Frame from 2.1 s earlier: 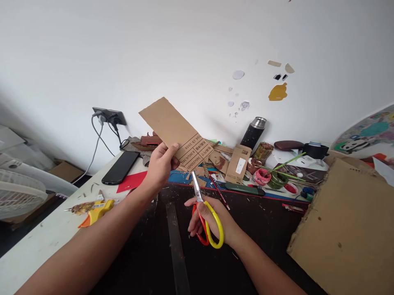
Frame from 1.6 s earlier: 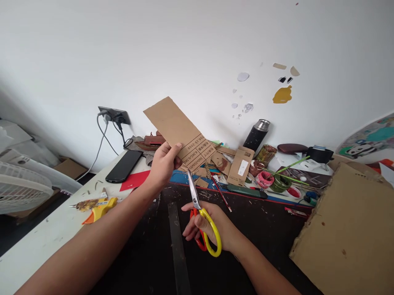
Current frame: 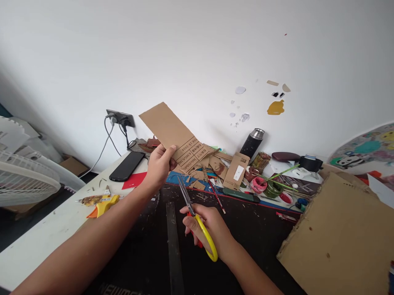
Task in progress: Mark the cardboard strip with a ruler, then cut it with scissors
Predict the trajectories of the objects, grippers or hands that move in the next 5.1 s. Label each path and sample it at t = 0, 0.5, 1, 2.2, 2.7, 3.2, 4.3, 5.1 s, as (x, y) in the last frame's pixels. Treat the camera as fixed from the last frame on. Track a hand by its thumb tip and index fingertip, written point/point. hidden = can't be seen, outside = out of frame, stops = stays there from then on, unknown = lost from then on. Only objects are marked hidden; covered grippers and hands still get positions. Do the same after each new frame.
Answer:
red and yellow scissors: (196, 220) (201, 216) stops
left hand: (179, 146)/(172, 152) (183, 149)/(175, 155) (186, 150)/(177, 156) stops
right hand: (181, 216)/(178, 214) (186, 208)/(183, 210) (187, 205)/(185, 209) (186, 206)/(186, 209) (186, 206)/(186, 210) (184, 207)/(186, 211) (185, 206)/(186, 211) (187, 203)/(191, 215)

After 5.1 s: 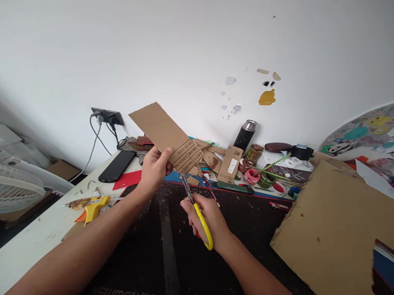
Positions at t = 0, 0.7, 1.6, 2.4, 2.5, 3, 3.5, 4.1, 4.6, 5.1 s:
printed cardboard strip: (166, 137) (167, 138) (169, 140) (169, 140) (169, 140) (170, 140) (171, 142) (173, 145) stops
left hand: (176, 148)/(168, 154) (177, 149)/(168, 155) (178, 151)/(170, 156) (178, 151)/(170, 156) (177, 151)/(170, 156) (178, 150)/(170, 156) (178, 152)/(171, 158) (179, 154)/(173, 160) stops
right hand: (179, 199)/(184, 211) (182, 199)/(186, 212) (186, 202)/(192, 213) (176, 206)/(182, 212) (172, 208)/(182, 212) (173, 208)/(181, 209) (179, 199)/(183, 210) (183, 197)/(189, 214) (185, 200)/(191, 214) (185, 200)/(190, 213)

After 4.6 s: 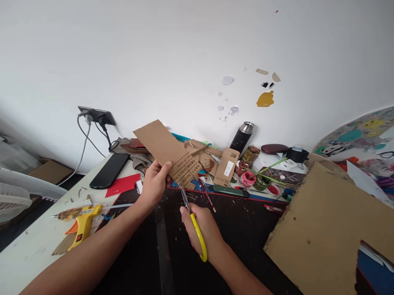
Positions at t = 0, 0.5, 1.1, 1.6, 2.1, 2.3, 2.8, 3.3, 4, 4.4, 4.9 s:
printed cardboard strip: (167, 151) (168, 152) (167, 151) (168, 151) (169, 152) (170, 153) (171, 155) (171, 155) (172, 156) (178, 154) (178, 149)
left hand: (175, 162)/(168, 167) (174, 162)/(168, 167) (175, 162)/(167, 167) (175, 161)/(167, 167) (177, 162)/(169, 167) (178, 163)/(170, 167) (178, 165)/(171, 169) (178, 165)/(171, 168) (178, 164)/(171, 169) (153, 149)/(149, 151) (239, 143)/(231, 132)
right hand: (181, 207)/(187, 222) (181, 208)/(186, 221) (176, 211)/(182, 220) (166, 223)/(177, 213) (175, 210)/(182, 219) (177, 208)/(185, 222) (181, 208)/(187, 224) (181, 210)/(186, 224) (180, 210)/(184, 223) (180, 205)/(183, 217) (179, 205)/(181, 215)

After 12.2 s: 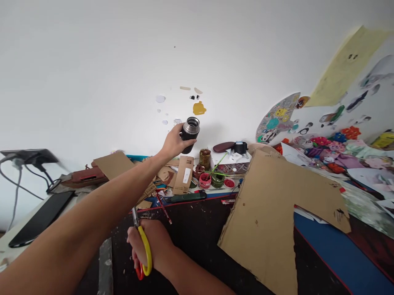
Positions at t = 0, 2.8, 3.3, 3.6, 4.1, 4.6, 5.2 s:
printed cardboard strip: (122, 169) (124, 179) (125, 180) (124, 181) (120, 178) (97, 181) (82, 185)
red and yellow scissors: (140, 238) (144, 236) (145, 235) (145, 236) (143, 238) (137, 247) (129, 252)
black steel thermos: (189, 135) (193, 146) stops
right hand: (128, 232)/(130, 243) (131, 229)/(132, 239) (131, 228)/(132, 240) (130, 228)/(132, 240) (127, 231)/(130, 243) (121, 243)/(127, 253) (95, 260)/(117, 255)

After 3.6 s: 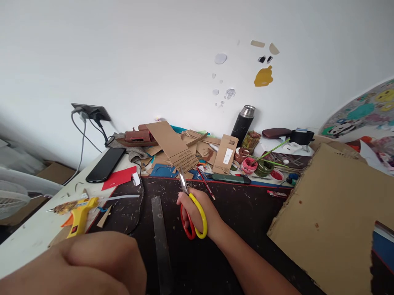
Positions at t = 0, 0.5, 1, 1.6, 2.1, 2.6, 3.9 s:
printed cardboard strip: (172, 147) (169, 144) (154, 141) (142, 143) (138, 143) (139, 146) (136, 150)
red and yellow scissors: (190, 204) (188, 205) (184, 211) (182, 214) (180, 216) (179, 217) (177, 220)
right hand: (177, 193)/(178, 203) (175, 195)/(176, 206) (170, 204)/(175, 214) (157, 213)/(168, 213) (157, 219)/(165, 209) (154, 217)/(164, 215) (165, 213)/(170, 224)

